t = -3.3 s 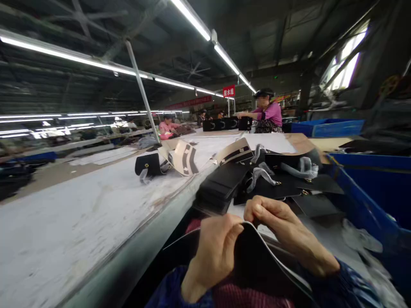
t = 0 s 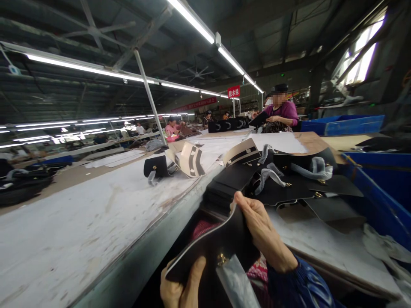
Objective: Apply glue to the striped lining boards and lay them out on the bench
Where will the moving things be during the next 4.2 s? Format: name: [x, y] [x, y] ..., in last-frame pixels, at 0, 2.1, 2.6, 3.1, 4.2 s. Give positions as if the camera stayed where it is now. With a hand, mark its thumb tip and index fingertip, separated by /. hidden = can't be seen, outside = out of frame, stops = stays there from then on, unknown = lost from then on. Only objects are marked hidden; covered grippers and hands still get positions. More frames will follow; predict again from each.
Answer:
black bag panel with wrapped handle: [218, 257] [232, 255] hidden hidden hidden
left hand: [190, 259]/[191, 255] [208, 207]/[203, 210] [172, 203]/[174, 200] [155, 212]/[158, 211] [162, 210]/[165, 210]
right hand: [238, 192]/[239, 217] [232, 245]/[235, 230] unknown

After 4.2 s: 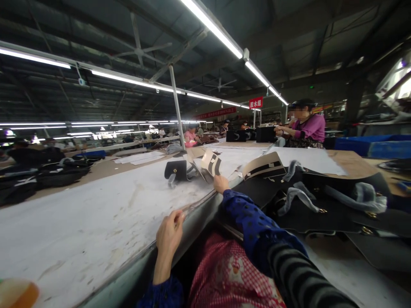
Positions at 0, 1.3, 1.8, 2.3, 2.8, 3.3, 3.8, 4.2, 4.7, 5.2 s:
striped lining board with black face and handle: hidden [222, 267] [219, 265] [222, 266] [225, 268] [229, 270] [241, 245] [228, 248] stops
plain black sheet: [241, 192] [246, 194] [253, 192] [282, 238] [280, 252] [283, 284] outside outside stops
left hand: [181, 214]/[183, 214] [184, 251]/[202, 238] [200, 265]/[198, 263] unknown

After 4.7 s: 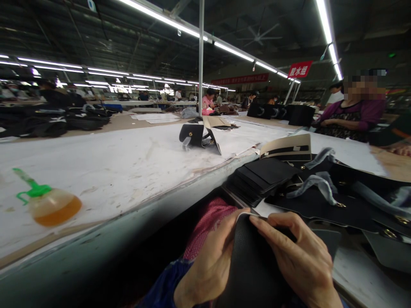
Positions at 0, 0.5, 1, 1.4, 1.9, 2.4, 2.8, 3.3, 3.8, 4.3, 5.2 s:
striped lining board with black face and handle: [247, 214] [248, 213] [248, 213] [244, 222] [249, 227] [252, 238] [248, 228] [253, 245] [244, 225] [256, 214] [282, 214]
plain black sheet: [260, 265] [259, 266] [261, 268] [257, 271] [261, 268] [267, 275] [262, 271] [269, 277] [263, 250] [262, 240] [283, 241]
left hand: [242, 238]/[247, 206] [240, 232]/[248, 206] [238, 232]/[247, 209] [241, 225]/[246, 236] [229, 230]/[237, 227] [235, 245]/[248, 237] [236, 229]/[244, 231] [237, 254]/[251, 247] [224, 237]/[231, 237] [237, 212]/[240, 210] [251, 228]/[260, 226]
right hand: [267, 225]/[251, 220] [268, 227]/[252, 220] [268, 229]/[252, 221] [258, 230]/[243, 223] [275, 230]/[275, 227] [271, 229]/[264, 226] [276, 227]/[273, 220] [278, 230]/[271, 225] [266, 217]/[260, 220] [270, 219]/[271, 222] [329, 220]/[330, 234]

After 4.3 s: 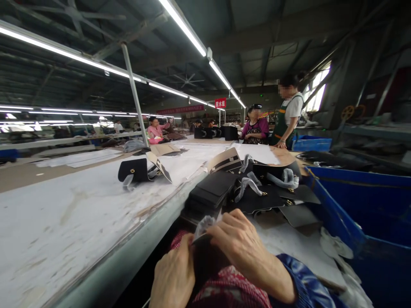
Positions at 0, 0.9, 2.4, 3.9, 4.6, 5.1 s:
striped lining board with black face and handle: [202, 235] [214, 228] [222, 218] [232, 214] hidden hidden
plain black sheet: [211, 261] [218, 254] [224, 248] [233, 246] [249, 241] [233, 262]
left hand: [186, 243]/[192, 237] [189, 258]/[199, 249] [209, 231]/[216, 241] [225, 222]/[235, 223] [243, 217]/[250, 214] [217, 208]/[222, 222]
right hand: [209, 236]/[211, 239] [242, 216]/[248, 226] [242, 211]/[251, 219] [244, 214]/[248, 224] [246, 215]/[250, 227] [265, 230]/[247, 241]

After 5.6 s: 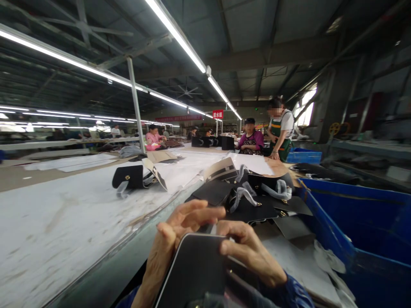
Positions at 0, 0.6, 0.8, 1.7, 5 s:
striped lining board with black face and handle: [202, 274] [203, 270] [203, 272] [191, 237] [211, 284]
left hand: [158, 217]/[206, 218] [191, 226]/[196, 223] [193, 225]/[193, 230] [181, 239]/[179, 233] unknown
right hand: [217, 244]/[218, 252] [216, 227]/[219, 236] [207, 236]/[209, 234] [205, 224]/[214, 211] [208, 257]/[214, 250]

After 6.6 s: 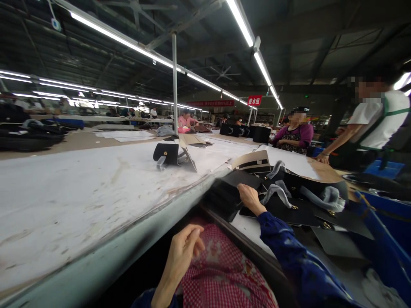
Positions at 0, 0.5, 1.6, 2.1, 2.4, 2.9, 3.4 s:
plain black sheet: [239, 184] [252, 196] [251, 260] [249, 248] [264, 267] [285, 295] [262, 296]
striped lining board with black face and handle: [187, 154] [187, 154] [187, 154] [187, 155] [186, 155] [225, 213] [248, 245]
left hand: [200, 228]/[203, 233] [206, 233]/[202, 219] [224, 239]/[228, 239] [204, 162]/[199, 159] [198, 150]/[195, 149] [205, 195]/[207, 195] unknown
right hand: [235, 189]/[238, 189] [279, 206]/[272, 206] [280, 228]/[281, 213] [259, 237]/[256, 240] [277, 249]/[272, 247] [288, 271]/[282, 274] [246, 264]/[240, 263]

